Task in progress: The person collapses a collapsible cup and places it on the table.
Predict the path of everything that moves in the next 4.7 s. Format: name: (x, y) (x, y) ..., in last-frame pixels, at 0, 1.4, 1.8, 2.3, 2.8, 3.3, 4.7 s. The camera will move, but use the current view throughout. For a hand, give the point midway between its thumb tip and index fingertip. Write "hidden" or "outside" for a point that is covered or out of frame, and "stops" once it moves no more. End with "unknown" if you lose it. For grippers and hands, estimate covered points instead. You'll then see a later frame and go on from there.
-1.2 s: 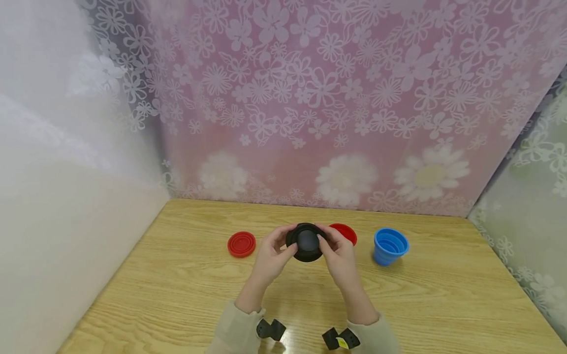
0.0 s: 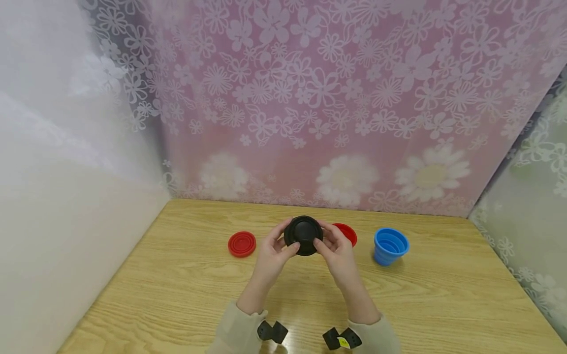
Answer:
black collapsible cup: (304, 235) (302, 235) (303, 237) (303, 233) (304, 239) (303, 240) (303, 256)
left hand: (302, 231) (291, 229) (292, 232) (296, 225) (295, 232) (297, 228) (306, 238)

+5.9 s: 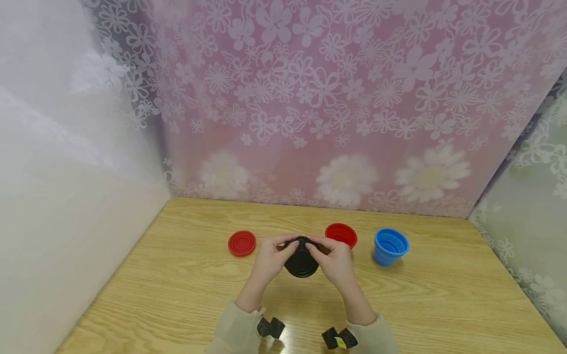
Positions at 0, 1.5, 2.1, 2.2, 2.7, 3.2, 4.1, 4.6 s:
black collapsible cup: (301, 258) (309, 245) (304, 239) (302, 237) (303, 239) (303, 237) (302, 237) (298, 236)
left hand: (306, 239) (300, 236) (296, 234) (295, 233) (295, 236) (294, 234) stops
right hand: (312, 240) (323, 232) (326, 231) (326, 233) (325, 236) (326, 236) (328, 234) (320, 233)

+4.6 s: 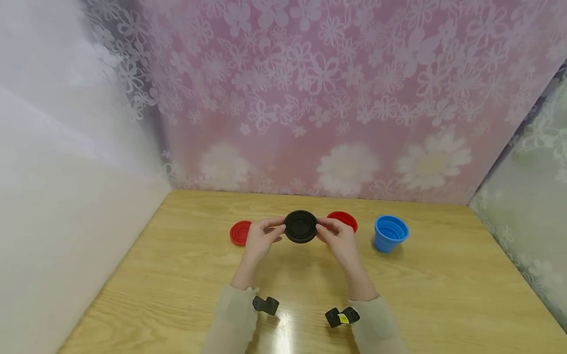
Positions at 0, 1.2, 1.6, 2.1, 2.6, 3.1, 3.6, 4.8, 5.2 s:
black collapsible cup: (300, 226) (287, 233) (285, 234) (283, 236) stops
left hand: (291, 224) (280, 231) (279, 230) (279, 231) (278, 230) (296, 230) (312, 231) (334, 231) (335, 230)
right hand: (322, 223) (302, 229) (301, 229) (302, 229) (301, 230) (311, 229) (335, 229) (360, 232) (358, 231)

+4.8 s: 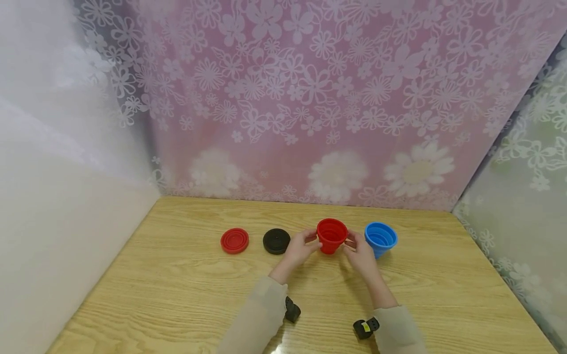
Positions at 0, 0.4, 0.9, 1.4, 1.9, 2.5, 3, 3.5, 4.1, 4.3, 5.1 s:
red collapsible cup: (331, 236) (331, 236) (321, 233) (311, 239) (307, 245) (304, 246) stops
left hand: (325, 236) (327, 236) (315, 233) (305, 233) (300, 230) (297, 231) (292, 228) (295, 229) (300, 236) stops
right hand: (351, 237) (348, 236) (338, 233) (330, 233) (326, 234) (323, 233) (317, 231) (317, 235) stops

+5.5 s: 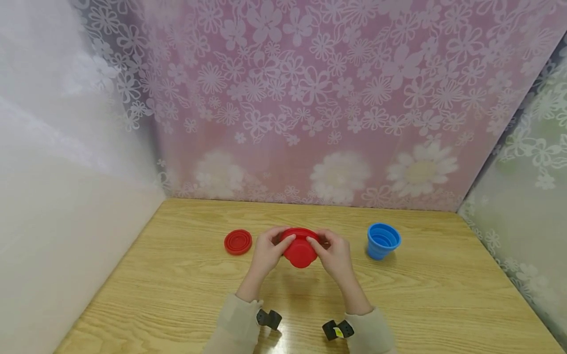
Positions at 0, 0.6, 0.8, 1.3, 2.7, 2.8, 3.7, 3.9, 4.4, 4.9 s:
red collapsible cup: (300, 247) (304, 240) (305, 240) (303, 239) (302, 232) (303, 233) (295, 229) (292, 225) (294, 225) (297, 229)
left hand: (301, 233) (296, 232) (297, 231) (298, 231) (298, 227) (299, 229) (294, 224) (291, 222) (287, 221) (286, 224)
right hand: (314, 236) (319, 231) (320, 230) (318, 230) (320, 228) (321, 227) (315, 228) (312, 230) (314, 229) (321, 227)

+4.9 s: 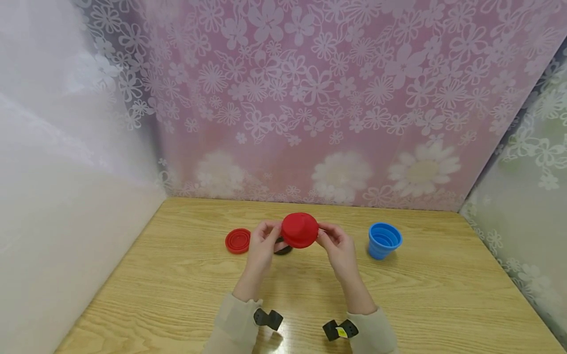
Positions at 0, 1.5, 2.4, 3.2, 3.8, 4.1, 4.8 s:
red collapsible cup: (299, 230) (301, 234) (300, 248) stops
left hand: (288, 225) (294, 228) (301, 230) stops
right hand: (323, 228) (319, 229) (313, 231) stops

